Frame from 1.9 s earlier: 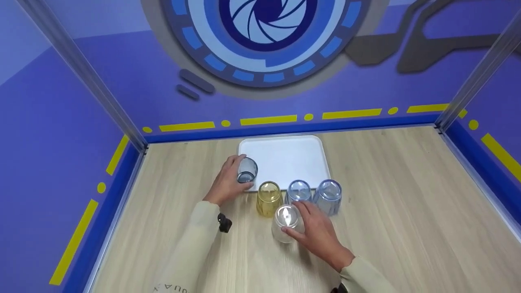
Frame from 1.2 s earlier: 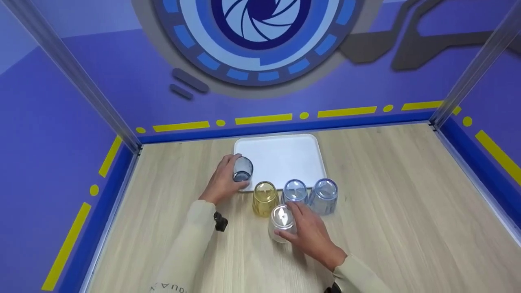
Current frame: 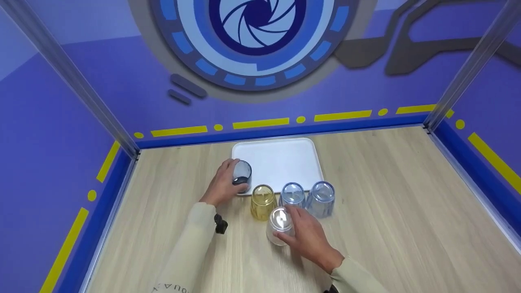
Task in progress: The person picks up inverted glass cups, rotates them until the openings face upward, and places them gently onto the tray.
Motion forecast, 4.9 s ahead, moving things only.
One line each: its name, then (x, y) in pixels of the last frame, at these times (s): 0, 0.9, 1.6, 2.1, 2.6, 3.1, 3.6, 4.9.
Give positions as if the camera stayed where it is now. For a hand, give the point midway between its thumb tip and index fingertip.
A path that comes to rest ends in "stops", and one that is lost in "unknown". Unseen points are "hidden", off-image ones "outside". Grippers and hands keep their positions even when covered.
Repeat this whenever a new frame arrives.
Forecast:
clear glass cup: (279, 225) (281, 225) (283, 226) (286, 223) (287, 220) (286, 217) (287, 213) (290, 203)
right hand: (283, 222) (284, 221) (286, 221) (290, 217) (294, 214) (294, 210) (294, 207) (300, 200)

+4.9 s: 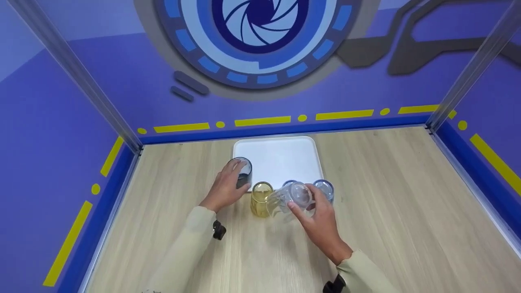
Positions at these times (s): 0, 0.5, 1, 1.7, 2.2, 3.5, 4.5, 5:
left hand: (251, 175) (251, 177) (254, 178) (256, 179) (258, 181) (269, 188) unknown

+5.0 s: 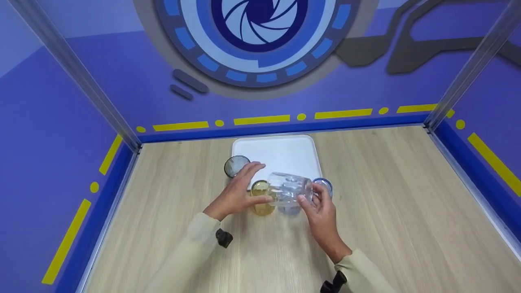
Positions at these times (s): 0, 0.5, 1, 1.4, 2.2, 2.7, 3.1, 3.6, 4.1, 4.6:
clear glass cup: (290, 190) (291, 190) (292, 190) (293, 190) (292, 189) (291, 188) (290, 187) (287, 184) (284, 179) (282, 175)
left hand: (271, 185) (274, 185) (279, 186) (281, 187) (281, 187) (279, 186) (279, 185) (276, 182) (274, 177) (274, 174)
right hand: (305, 193) (309, 192) (311, 191) (312, 191) (311, 190) (310, 190) (310, 191) (311, 191) (313, 191) (316, 190)

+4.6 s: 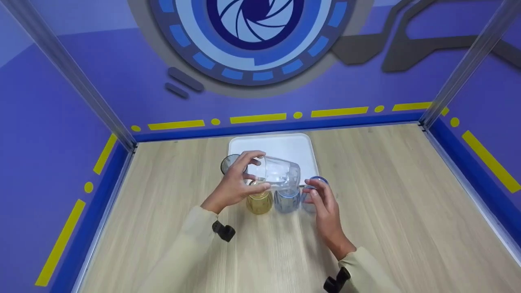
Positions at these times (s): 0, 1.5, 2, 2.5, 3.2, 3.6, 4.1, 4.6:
clear glass cup: (278, 173) (270, 166) (268, 164) (267, 163) (266, 162) (266, 160) (266, 158) (267, 156)
left hand: (270, 173) (273, 166) (275, 164) (276, 162) (276, 161) (276, 160) stops

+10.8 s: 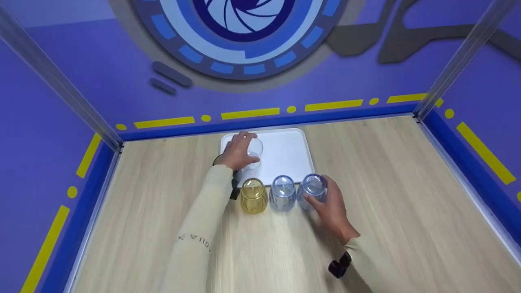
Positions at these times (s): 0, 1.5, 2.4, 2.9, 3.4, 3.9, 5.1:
blue glass cup: (312, 191) (313, 191) (318, 188) (317, 188) (319, 186) stops
right hand: (317, 188) (318, 188) (324, 184) (324, 183) (325, 183) stops

